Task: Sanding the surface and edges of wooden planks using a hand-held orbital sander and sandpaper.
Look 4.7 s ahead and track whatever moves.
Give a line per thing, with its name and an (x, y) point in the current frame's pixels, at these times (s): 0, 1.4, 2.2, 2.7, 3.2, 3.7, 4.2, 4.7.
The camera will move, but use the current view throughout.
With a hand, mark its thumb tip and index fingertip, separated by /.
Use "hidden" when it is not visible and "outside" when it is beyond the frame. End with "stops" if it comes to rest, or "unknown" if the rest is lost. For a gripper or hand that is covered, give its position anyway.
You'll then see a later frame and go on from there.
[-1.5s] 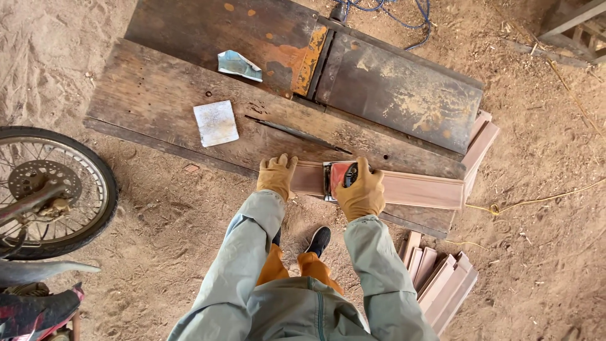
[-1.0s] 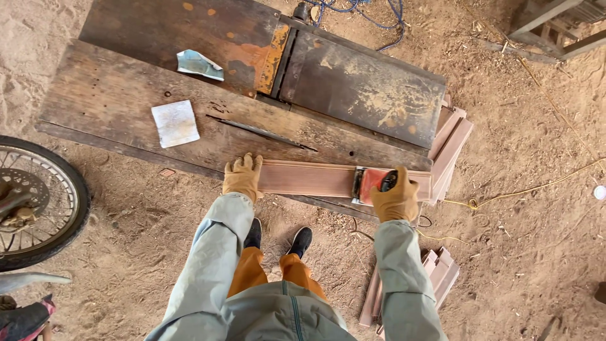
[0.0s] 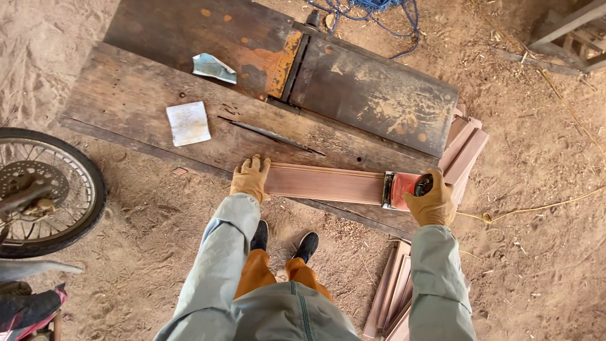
red and black orbital sander: (407, 190) (342, 190) (438, 189) (379, 179) (311, 174) (362, 180) (433, 180) (449, 181)
right hand: (407, 193)/(427, 173) (344, 188)/(358, 167) (443, 188)/(458, 170) (385, 177)/(394, 159) (303, 179)/(311, 162) (360, 168)/(373, 165) (439, 180)/(451, 165) (457, 180)/(467, 164)

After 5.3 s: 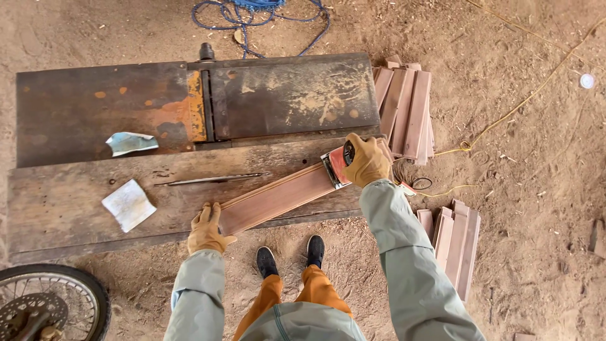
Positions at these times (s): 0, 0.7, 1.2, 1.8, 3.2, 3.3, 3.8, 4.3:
red and black orbital sander: (341, 164) (236, 204) (264, 203) (351, 170) (272, 213) (257, 219) (229, 224) (282, 201)
reddish wooden plank: (301, 188) (296, 185) (296, 187) (302, 193) (295, 197) (291, 196) (290, 201) (299, 196)
left hand: (236, 240)/(216, 202) (228, 238)/(211, 200) (230, 239)/(211, 202) (232, 249)/(213, 211) (230, 249)/(209, 210) (229, 248)/(208, 210) (202, 239)/(206, 213) (218, 238)/(210, 213)
right hand: (346, 161)/(348, 139) (228, 199)/(236, 188) (254, 198)/(263, 191) (356, 164)/(360, 144) (274, 209)/(275, 186) (258, 215)/(260, 193) (218, 223)/(232, 204) (276, 196)/(289, 180)

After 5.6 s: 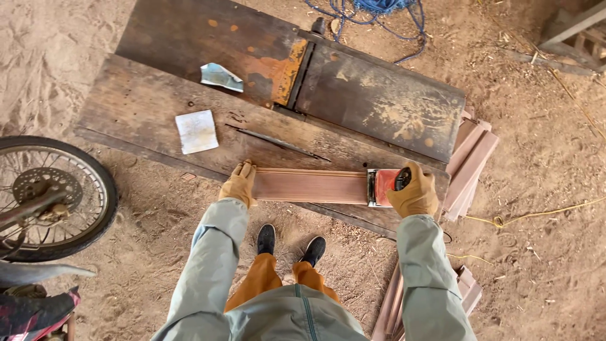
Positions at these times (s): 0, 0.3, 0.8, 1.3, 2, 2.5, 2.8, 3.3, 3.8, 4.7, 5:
red and black orbital sander: (388, 187) (326, 188) (286, 188) (357, 187) (432, 190) (397, 187) (345, 188) (283, 183) (321, 183) (434, 190) (422, 189)
left hand: (255, 202)/(253, 166) (256, 206)/(253, 164) (248, 186)/(258, 167) (257, 206)/(254, 165) (258, 207)/(255, 167) (259, 208)/(255, 168) (259, 209)/(255, 167) (252, 196)/(256, 164) (257, 206)/(254, 165) stops
right hand: (391, 186)/(404, 167) (324, 182)/(339, 168) (280, 181)/(295, 174) (355, 182)/(374, 170) (437, 189)/(450, 172) (402, 187)/(415, 167) (348, 186)/(358, 167) (276, 177)/(292, 170) (314, 175)/(331, 170) (438, 192)/(452, 170) (424, 192)/(440, 169)

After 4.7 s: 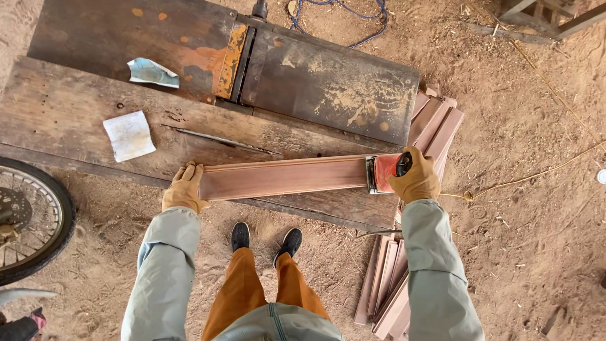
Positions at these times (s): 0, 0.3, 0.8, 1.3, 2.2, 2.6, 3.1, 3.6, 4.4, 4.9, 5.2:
red and black orbital sander: (387, 172) (375, 172) (305, 174) (228, 187) (306, 173) (383, 163) (413, 172) (466, 254) (461, 243) (409, 197) (369, 172)
reddish wooden plank: (305, 175) (305, 174) (292, 173) (291, 174) (290, 176) (307, 171) (314, 173) (310, 190) (296, 169) (298, 176) (312, 176)
left hand: (208, 206)/(200, 164) (211, 204)/(201, 162) (210, 203)/(200, 160) (205, 190)/(199, 160) (207, 208)/(199, 162) (229, 188)/(223, 154) (327, 186)/(312, 145) (325, 194)/(317, 188) (272, 199)/(280, 184) (236, 202)/(207, 154) (240, 208)/(227, 161)
right hand: (392, 174)/(404, 150) (377, 175)/(391, 150) (309, 171)/(320, 151) (223, 180)/(241, 164) (309, 171)/(323, 151) (385, 161)/(402, 141) (418, 174)/(432, 154) (470, 257)/(497, 247) (467, 252)/(495, 243) (414, 206)/(438, 180) (372, 172)/(389, 149)

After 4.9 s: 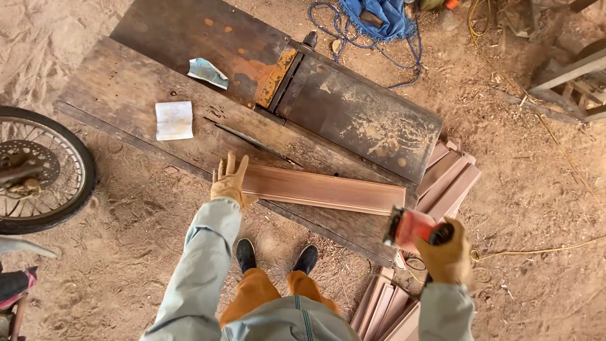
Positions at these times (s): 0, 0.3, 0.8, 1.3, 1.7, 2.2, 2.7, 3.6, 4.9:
red and black orbital sander: (417, 230) (383, 199) (358, 192) (305, 182) (292, 178) (379, 186) (415, 191) (343, 183) (377, 181)
reddish wooden plank: (317, 189) (330, 194) (327, 197) (323, 193) (325, 191) (333, 189) (342, 191) (325, 189) (331, 190)
left hand: (257, 201)/(242, 153) (258, 208)/(256, 164) (259, 207)/(259, 164) (260, 206)/(255, 161) (257, 198)/(257, 162) (266, 206)/(258, 161) (267, 208)/(259, 162) (266, 208)/(257, 159) (264, 210)/(254, 161)
right hand: (420, 239)/(447, 220) (386, 199)/(406, 181) (359, 194)/(376, 176) (307, 182)/(323, 163) (288, 171)/(307, 159) (383, 183)/(396, 170) (419, 189)/(434, 176) (347, 178)/(358, 164) (381, 175)/(396, 157)

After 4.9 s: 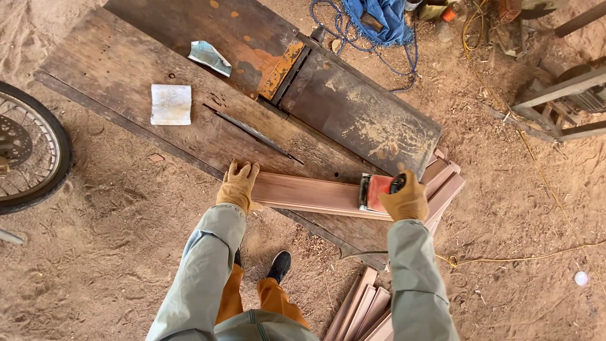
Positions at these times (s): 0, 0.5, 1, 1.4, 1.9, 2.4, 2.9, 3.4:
red and black orbital sander: (382, 192) (401, 196) (374, 194) (326, 193) (275, 182) (283, 185) (364, 191) (411, 197)
left hand: (264, 214)/(256, 162) (266, 216)/(256, 164) (254, 196)/(251, 198) (249, 196)/(246, 197) (243, 189)/(245, 192) (251, 193)/(241, 196) (251, 188)/(243, 192) (251, 189)/(240, 191)
right hand: (386, 187)/(402, 170) (404, 198)/(422, 178) (379, 192)/(393, 173) (332, 186)/(343, 171) (271, 172)/(290, 162) (276, 175)/(296, 166) (362, 188)/(380, 178) (416, 198)/(432, 181)

